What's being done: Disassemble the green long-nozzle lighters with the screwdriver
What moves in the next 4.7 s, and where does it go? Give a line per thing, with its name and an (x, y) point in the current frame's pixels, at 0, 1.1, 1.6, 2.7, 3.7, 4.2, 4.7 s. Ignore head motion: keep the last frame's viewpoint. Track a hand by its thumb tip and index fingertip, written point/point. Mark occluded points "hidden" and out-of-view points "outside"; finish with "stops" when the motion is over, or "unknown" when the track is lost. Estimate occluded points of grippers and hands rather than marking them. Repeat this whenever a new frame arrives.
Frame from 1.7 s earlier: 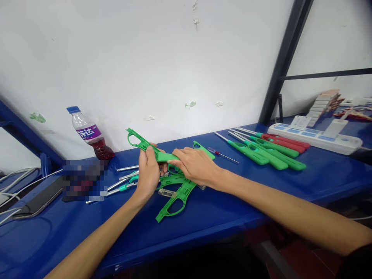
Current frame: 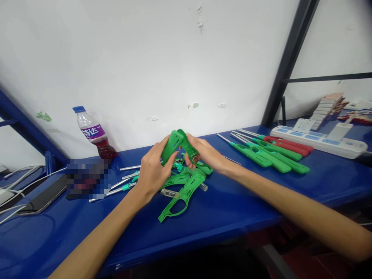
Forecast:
green lighter casing half: (188, 146) (181, 149) hidden hidden hidden hidden hidden
left hand: (178, 154)/(174, 137) (177, 154)/(175, 143) (176, 155)/(169, 134) (182, 160)/(172, 135) (179, 163)/(177, 137) (180, 160)/(170, 130) (178, 155)/(173, 134)
right hand: (186, 135)/(177, 148) (184, 148)/(173, 156) (180, 157)/(169, 146) (179, 162)/(166, 149) (178, 162)/(168, 148) (178, 159)/(169, 144) (180, 159)/(173, 139)

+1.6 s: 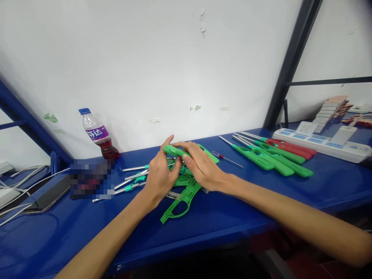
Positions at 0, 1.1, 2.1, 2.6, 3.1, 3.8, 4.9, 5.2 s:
green lighter casing half: hidden hidden hidden hidden hidden (185, 143) (189, 148) (192, 147)
left hand: (178, 156)/(171, 136) (184, 162)/(175, 137) (182, 165)/(180, 139) (182, 162)/(172, 132) (181, 156)/(176, 135) (183, 152)/(185, 147) (176, 157)/(176, 162) (174, 159)/(175, 159)
right hand: (183, 158)/(171, 148) (182, 163)/(169, 151) (181, 163)/(170, 150) (180, 161)/(171, 146) (182, 161)/(175, 141) (183, 153)/(179, 136) (197, 141)/(190, 146) (200, 140)/(190, 149)

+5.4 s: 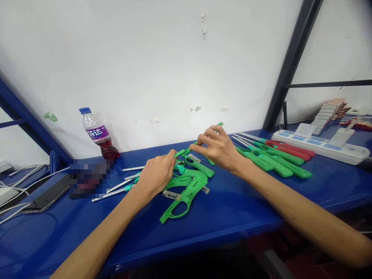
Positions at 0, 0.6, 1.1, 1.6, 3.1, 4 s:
green lighter casing half with slot: (177, 154) (177, 155) (177, 156) (176, 152) (174, 154) (174, 168)
green lighter casing half: (201, 141) (203, 142) (204, 144) (195, 145) (187, 151) (203, 151)
left hand: (174, 159)/(174, 160) (173, 160)/(172, 162) (173, 161)/(171, 164) (174, 157)/(173, 164) (172, 158)/(173, 158) (185, 169)/(184, 162)
right hand: (199, 142)/(192, 151) (195, 145)/(193, 154) (194, 147)/(194, 154) (190, 151)/(187, 145) (183, 157)/(184, 150) (197, 156)/(189, 155)

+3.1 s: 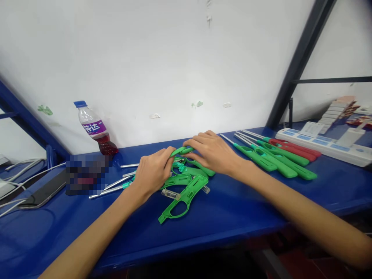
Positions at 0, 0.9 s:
green lighter casing half with slot: (174, 153) (174, 167)
green lighter casing half: (188, 150) (204, 150)
left hand: (171, 157)/(173, 156) (185, 168)/(184, 161)
right hand: (184, 156)/(185, 149) (198, 156)/(190, 154)

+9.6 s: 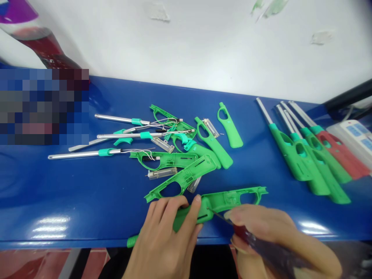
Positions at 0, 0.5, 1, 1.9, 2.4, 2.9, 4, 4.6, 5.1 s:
green lighter casing half with slot: (179, 219) (179, 220) (179, 220) (179, 219) (180, 220) (180, 220) (181, 218) (181, 221) (107, 193)
small screwdriver with purple and red handle: hidden hidden (291, 241) (223, 210) (221, 207) (228, 214) (236, 212) (214, 136) (262, 143)
left hand: (188, 222)/(200, 200) (189, 223)/(200, 200) (190, 222)/(201, 200) (190, 222)/(201, 198) (189, 223)/(201, 201) (190, 222)/(201, 200) (191, 221)/(201, 198) (194, 223)/(201, 200) (103, 192)/(114, 173)

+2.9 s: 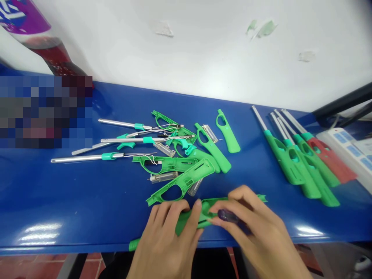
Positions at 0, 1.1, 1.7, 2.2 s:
green lighter casing half with slot: (181, 223) (182, 221) (182, 223) (112, 197)
small screwdriver with purple and red handle: (227, 216) (235, 214) (214, 141) (257, 149)
left hand: (191, 225)/(201, 203) (192, 224)/(201, 201) (195, 226)/(201, 203) (108, 196)/(117, 177)
right hand: (217, 211)/(214, 211) (226, 208)/(219, 210) (209, 142)/(208, 143) (251, 151)/(249, 145)

